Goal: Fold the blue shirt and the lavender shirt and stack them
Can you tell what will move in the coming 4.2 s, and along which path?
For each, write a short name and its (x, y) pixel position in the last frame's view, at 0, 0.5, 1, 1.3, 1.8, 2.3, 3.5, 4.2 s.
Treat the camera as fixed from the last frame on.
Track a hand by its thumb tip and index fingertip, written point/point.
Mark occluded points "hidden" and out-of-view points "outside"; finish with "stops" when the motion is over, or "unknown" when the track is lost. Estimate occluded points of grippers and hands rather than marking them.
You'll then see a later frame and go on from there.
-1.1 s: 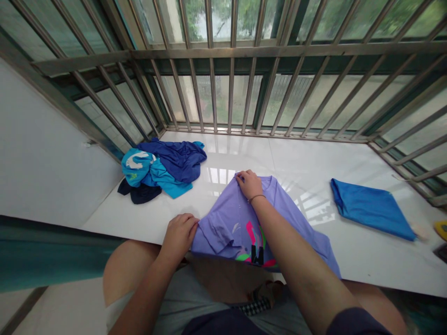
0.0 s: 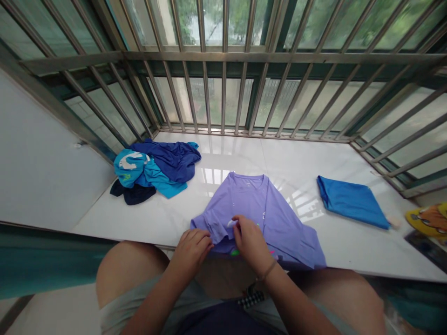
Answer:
left hand: (210, 243)/(211, 244) (209, 235)/(212, 231) (214, 234)/(214, 215) (214, 233)/(215, 214) (213, 233)/(215, 214) (231, 215)/(234, 202) (266, 184)/(266, 176) (232, 174)/(229, 173)
right hand: (235, 226)/(231, 220) (240, 220)/(238, 215) (228, 206)/(229, 192) (219, 201)/(219, 186) (222, 183)/(224, 172) (267, 194)/(270, 180) (268, 202)/(272, 189) (269, 189)/(270, 187)

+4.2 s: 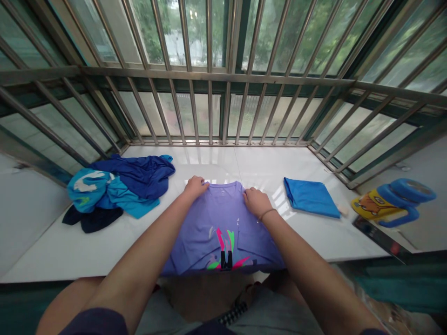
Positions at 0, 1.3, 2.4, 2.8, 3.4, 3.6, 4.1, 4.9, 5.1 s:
lavender shirt: (223, 231) (219, 224) (218, 222) (218, 223) stops
left hand: (207, 184)/(205, 184) (195, 176)/(192, 176) (191, 176)/(194, 177) (196, 176)/(195, 175) (195, 175)/(199, 175) (197, 176)/(197, 174) (196, 176)/(195, 177) (200, 173)/(202, 171) (223, 178)/(227, 176)
right hand: (242, 195)/(244, 193) (204, 222)/(205, 215) (203, 224)/(201, 218) (205, 231)/(201, 224) (204, 230)/(200, 224) (205, 231)/(202, 223) (233, 183)/(233, 183) (226, 218)/(230, 213) (227, 231)/(228, 229)

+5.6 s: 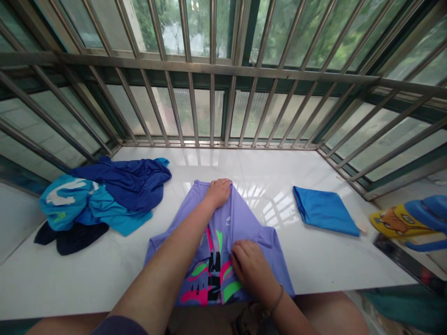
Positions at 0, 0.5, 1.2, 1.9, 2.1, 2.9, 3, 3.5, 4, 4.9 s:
left hand: (229, 188)/(233, 183) (229, 188)/(232, 185) (232, 191)/(235, 187) (228, 184)/(237, 184) (229, 183)/(233, 186) (214, 185)/(223, 178) (206, 189)/(215, 179) (198, 197)/(202, 188) (199, 182)/(197, 181) (190, 194)/(190, 193)
right hand: (232, 255)/(231, 256) (259, 245)/(255, 239) (254, 244)/(248, 232) (260, 243)/(259, 226) (260, 243)/(259, 225) (259, 242)/(259, 224) (260, 242)/(259, 224) (259, 241)/(259, 225) (242, 183)/(240, 184) (247, 197)/(245, 196)

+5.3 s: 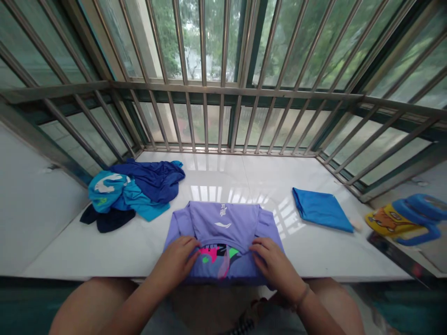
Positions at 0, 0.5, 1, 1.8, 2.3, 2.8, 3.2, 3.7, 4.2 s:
lavender shirt: (223, 240) (224, 243) (224, 240) (227, 237) (229, 235) (228, 245) (228, 247) (229, 246) (238, 247)
left hand: (196, 250)/(201, 246) (190, 204)/(194, 201) (187, 200)/(189, 201) (200, 191)/(194, 189) (196, 192)/(199, 190) (185, 257)/(191, 253) (171, 240)/(170, 234) (177, 226)/(173, 226) (176, 248)/(176, 241)
right hand: (256, 253)/(248, 249) (261, 208)/(257, 203) (262, 201)/(260, 202) (259, 194)/(259, 195) (276, 191)/(276, 191) (283, 270)/(278, 268) (287, 256)/(286, 250) (286, 244)/(286, 247) (294, 234)/(295, 235)

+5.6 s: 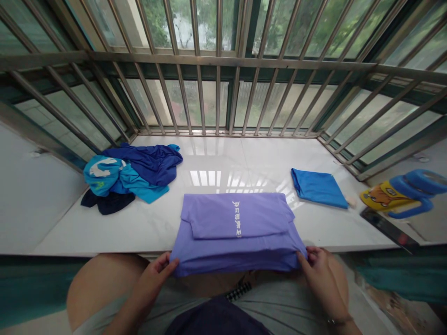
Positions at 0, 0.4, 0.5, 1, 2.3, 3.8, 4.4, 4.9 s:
lavender shirt: (237, 234) (240, 231) (236, 218) (236, 220) (236, 218) (235, 216) (235, 216) (246, 214)
left hand: (179, 257)/(179, 264) (171, 235)/(171, 224) (176, 229)/(176, 217) (191, 219)/(188, 210) (195, 224)/(198, 211) (191, 210)/(192, 206) (187, 205)/(185, 198) (194, 214)/(196, 209)
right hand: (298, 250)/(307, 249) (307, 227)/(301, 222) (304, 222)/(299, 216) (283, 218)/(287, 211) (283, 208)/(281, 209) (277, 210)/(282, 204) (279, 215)/(285, 220) (278, 193)/(282, 191)

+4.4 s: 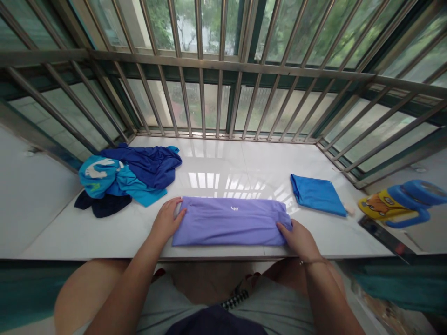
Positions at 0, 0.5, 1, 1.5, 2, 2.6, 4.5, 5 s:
lavender shirt: (233, 221) (245, 219) (231, 221) (231, 220) (231, 220) (230, 219) (247, 251) (303, 205)
left hand: (185, 209)/(184, 202) (192, 218)/(194, 214) (198, 226)/(201, 224) (197, 218)/(197, 221) (208, 220)/(202, 216) (219, 218)/(216, 205) (232, 272)/(235, 286) (202, 240)/(201, 222)
right hand: (278, 221)/(284, 226) (278, 200)/(282, 198) (211, 226)/(209, 224) (209, 234)/(210, 229) (201, 248)/(204, 249) (227, 225)/(232, 210) unknown

